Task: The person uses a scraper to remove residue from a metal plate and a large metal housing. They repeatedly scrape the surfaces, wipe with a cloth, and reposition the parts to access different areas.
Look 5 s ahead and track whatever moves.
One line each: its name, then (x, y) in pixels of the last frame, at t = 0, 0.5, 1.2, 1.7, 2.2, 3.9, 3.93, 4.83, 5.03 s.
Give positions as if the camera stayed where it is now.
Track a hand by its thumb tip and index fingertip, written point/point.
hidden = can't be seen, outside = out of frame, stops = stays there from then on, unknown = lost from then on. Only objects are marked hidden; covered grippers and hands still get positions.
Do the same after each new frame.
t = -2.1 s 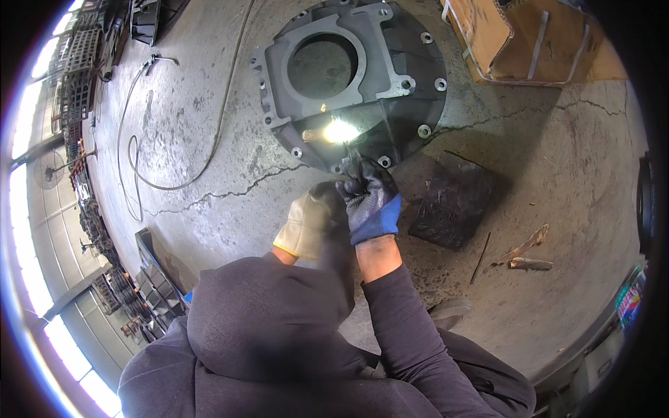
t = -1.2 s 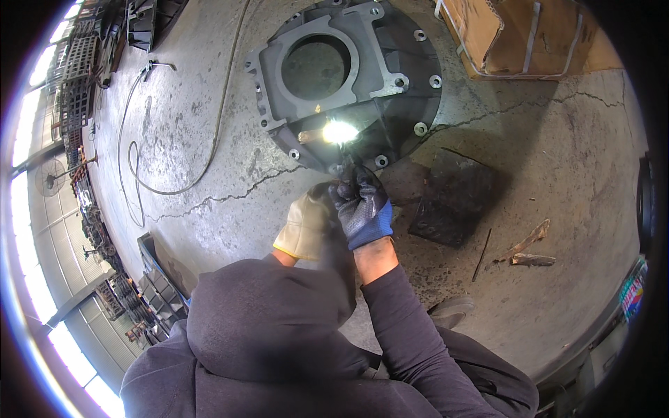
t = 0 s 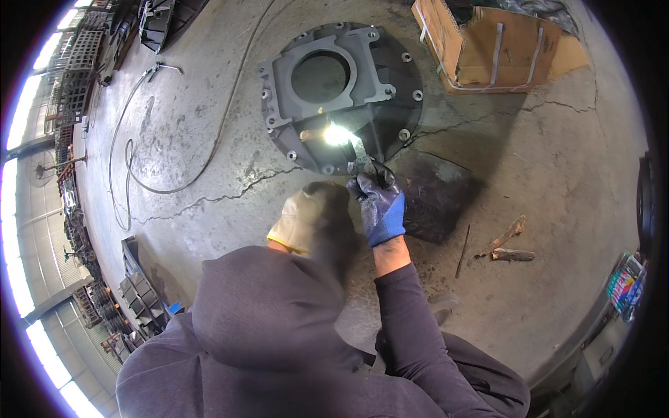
metal scraper blade: (362, 157) (373, 163) (359, 151) (347, 152) stops
left hand: (324, 187)/(334, 189) (321, 186)/(330, 190) (323, 188)/(332, 191) (323, 202)/(325, 194) (320, 195)/(321, 192) (323, 193)/(324, 189) (324, 194)/(324, 189) (327, 193)/(326, 189) (326, 203)/(327, 190)
right hand: (362, 176)/(366, 162) (371, 173)/(369, 162) (360, 162)/(361, 153) (346, 165)/(353, 153) (339, 166)/(347, 149) (342, 168)/(343, 154) (342, 168)/(342, 154) (335, 170)/(347, 149) (339, 167)/(348, 149)

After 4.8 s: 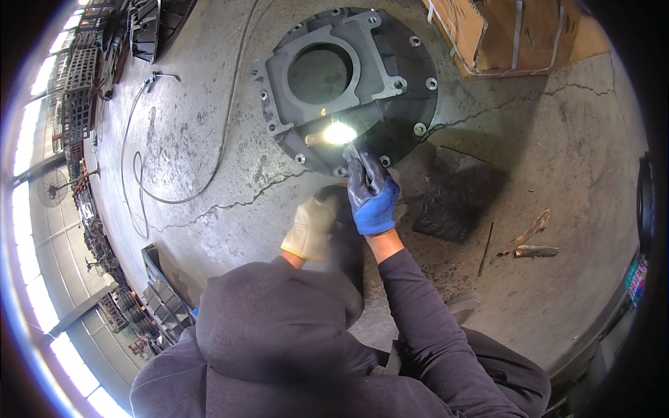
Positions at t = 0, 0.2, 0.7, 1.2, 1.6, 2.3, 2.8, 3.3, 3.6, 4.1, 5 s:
metal scraper blade: (351, 153) (353, 150) (353, 152) (357, 154) (374, 140) (434, 113) (408, 122) (408, 125) (404, 125) (405, 122) (389, 126)
left hand: (341, 195)/(340, 189) (341, 204)/(341, 190) (340, 215)/(343, 191) (342, 194)/(344, 185) (337, 192)/(343, 185) (334, 187)/(343, 182) (334, 188)/(342, 184) (330, 182)/(336, 175) (315, 159)/(316, 144) (340, 198)/(344, 188) (375, 220)/(377, 209)
right hand: (347, 172)/(358, 148) (351, 169)/(359, 148) (356, 168)/(356, 154) (360, 167)/(359, 152) (378, 163)/(378, 148) (432, 148)/(435, 126) (408, 151)/(417, 128) (409, 152)/(417, 131) (402, 151)/(409, 132) (406, 151)/(414, 130) (396, 152)/(395, 135)

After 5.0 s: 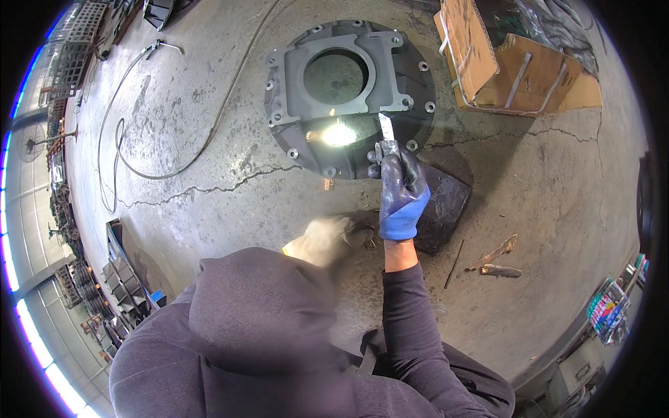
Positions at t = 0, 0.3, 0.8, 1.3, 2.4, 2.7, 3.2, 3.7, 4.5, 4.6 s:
metal scraper blade: (388, 137) (385, 138) (376, 140) (374, 139) (478, 149) (477, 147) (478, 136) (469, 211) (460, 209) (461, 209)
left hand: (354, 223)/(356, 214) (355, 223)/(357, 213) (357, 223)/(360, 212) (360, 227)/(363, 214) (365, 235)/(364, 224) (364, 237)/(364, 225) (365, 229)/(365, 216) (383, 218)/(388, 210) (394, 222)/(400, 216) (390, 220)/(397, 213)
right hand: (390, 161)/(391, 146) (384, 160)/(386, 148) (378, 163)/(377, 149) (380, 162)/(379, 150) (479, 169)/(485, 160) (478, 169)/(484, 160) (485, 154)/(482, 144) (473, 231)/(473, 221) (458, 222)/(457, 217) (456, 226)/(453, 219)

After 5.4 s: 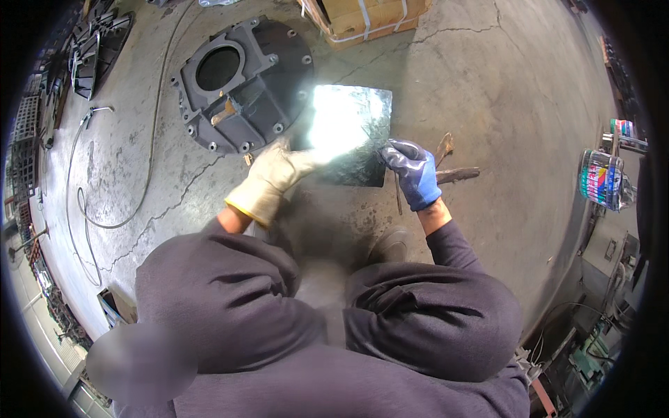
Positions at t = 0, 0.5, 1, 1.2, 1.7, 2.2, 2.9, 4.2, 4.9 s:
metal scraper blade: (389, 145) (428, 102) (415, 105) (407, 114) (408, 110) (408, 109) (405, 107) (397, 118) (417, 102)
dark rectangular metal plate: (348, 136) (347, 119) (348, 134) (344, 136) (344, 136) (345, 137) (344, 137) (342, 139) (337, 134)
left hand: (319, 156)/(308, 132) (309, 166)/(320, 168) (304, 187)/(307, 181) (304, 189)/(307, 185) (300, 211)/(316, 183) (299, 215)/(311, 191) (300, 205)/(311, 188) (303, 180)/(314, 175) (296, 169)/(294, 170)
right hand: (390, 153)/(384, 144) (452, 139)/(446, 112) (437, 136)/(438, 108) (430, 142)/(426, 115) (425, 132)/(420, 105) (421, 134)/(423, 104) (418, 128)/(417, 101) (412, 131)/(404, 107) (444, 123)/(426, 101)

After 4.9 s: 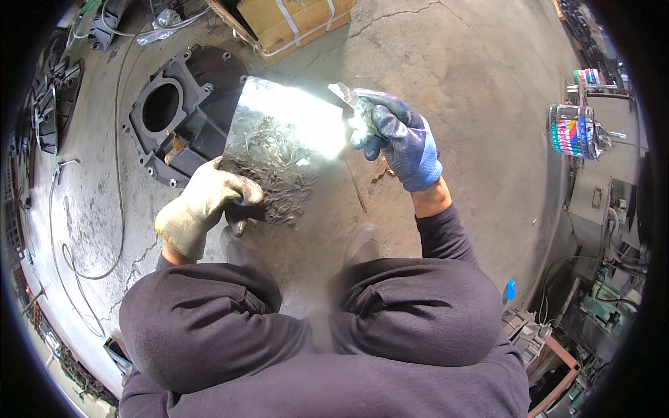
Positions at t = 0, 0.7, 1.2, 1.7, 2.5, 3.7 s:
metal scraper blade: (350, 101) (362, 103) (338, 106) (363, 88) (353, 120) (354, 96)
dark rectangular metal plate: (279, 150) (283, 149) (272, 140) (283, 142) (281, 144) (270, 138)
left hand: (247, 193)/(246, 193) (239, 206)/(237, 205) (235, 187)/(239, 191) (243, 198)/(251, 196) (243, 207)/(244, 204) (236, 188)/(242, 188)
right hand: (381, 116)/(360, 98) (389, 127)/(378, 101) (374, 126)/(361, 104) (392, 114)/(382, 91) (382, 134)/(371, 117) (390, 111)/(370, 93)

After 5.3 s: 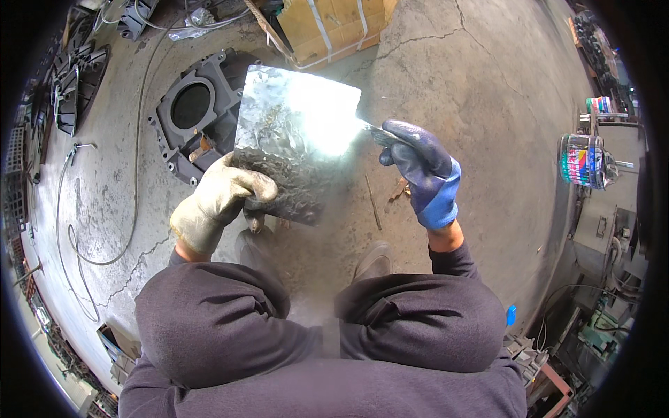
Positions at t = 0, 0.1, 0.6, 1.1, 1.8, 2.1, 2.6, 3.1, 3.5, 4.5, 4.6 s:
metal scraper blade: (377, 132) (378, 132) (382, 126) (388, 125) (374, 134) (376, 134) (394, 115) (374, 142) (384, 124) (370, 128) (376, 124)
dark rectangular metal plate: (294, 143) (294, 144) (296, 144) (299, 149) (295, 141) (296, 144) (301, 149) (298, 147) (305, 151) (310, 153) (310, 153)
left hand: (262, 192)/(268, 174) (254, 183)/(268, 187) (265, 195)/(271, 179) (263, 202)/(272, 188) (262, 191)/(269, 176) (270, 191)/(274, 179) (268, 198)/(272, 189) (267, 199)/(270, 198) (270, 202)/(279, 190) (280, 203)/(287, 187) (283, 202)/(289, 186)
right hand: (396, 153)/(392, 130) (397, 151)/(394, 130) (407, 151)/(405, 128) (417, 147)/(423, 127) (400, 154)/(398, 133) (405, 154)/(402, 133) (424, 145)/(423, 124) (401, 158)/(398, 138) (414, 152)/(412, 133) (397, 138)/(392, 121) (400, 136)/(397, 119)

